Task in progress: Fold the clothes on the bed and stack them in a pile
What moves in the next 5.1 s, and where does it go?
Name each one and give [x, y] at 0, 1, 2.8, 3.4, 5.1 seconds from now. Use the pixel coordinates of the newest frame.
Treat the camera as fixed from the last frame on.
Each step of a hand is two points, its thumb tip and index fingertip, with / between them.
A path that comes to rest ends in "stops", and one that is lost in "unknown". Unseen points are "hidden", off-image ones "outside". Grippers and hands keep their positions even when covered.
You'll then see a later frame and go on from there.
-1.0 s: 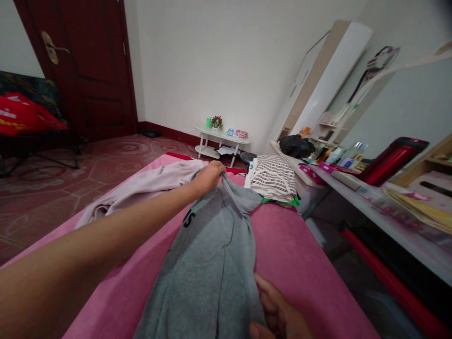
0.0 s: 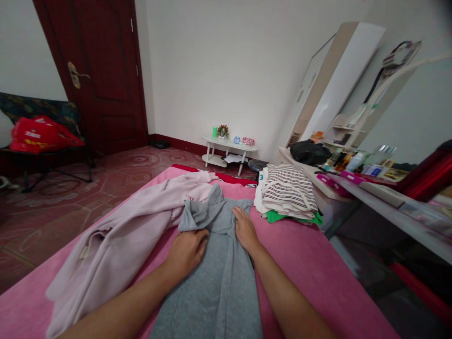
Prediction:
gray T-shirt with black lettering: [215, 268] [215, 267] [223, 284] [223, 266] [211, 298]
left hand: [205, 240]/[209, 235] [184, 198]/[186, 199] [242, 251]/[255, 238] [219, 228]/[224, 223] [151, 318]/[188, 297]
right hand: [239, 222]/[232, 208] [241, 223]/[238, 206] [241, 217]/[236, 210] [247, 220]/[243, 211] [252, 284]/[241, 257]

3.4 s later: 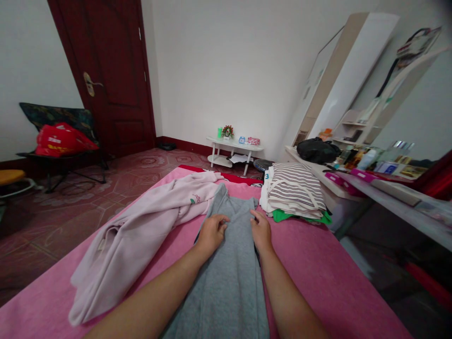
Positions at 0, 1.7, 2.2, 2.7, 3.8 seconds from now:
gray T-shirt with black lettering: [230, 264] [217, 293] [220, 300] [239, 249] [227, 276]
left hand: [224, 226]/[230, 221] [161, 308]/[196, 290] outside [215, 251]/[211, 258] unknown
right hand: [252, 219]/[249, 210] [258, 282]/[247, 255] outside [267, 256]/[253, 259] [261, 231]/[257, 230]

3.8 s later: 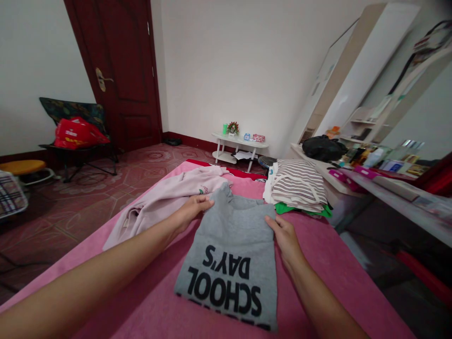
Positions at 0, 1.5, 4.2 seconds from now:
gray T-shirt with black lettering: [233, 254] [236, 235] [244, 218]
right hand: [265, 217]/[261, 218] [259, 215]/[265, 218] [254, 203]/[257, 201]

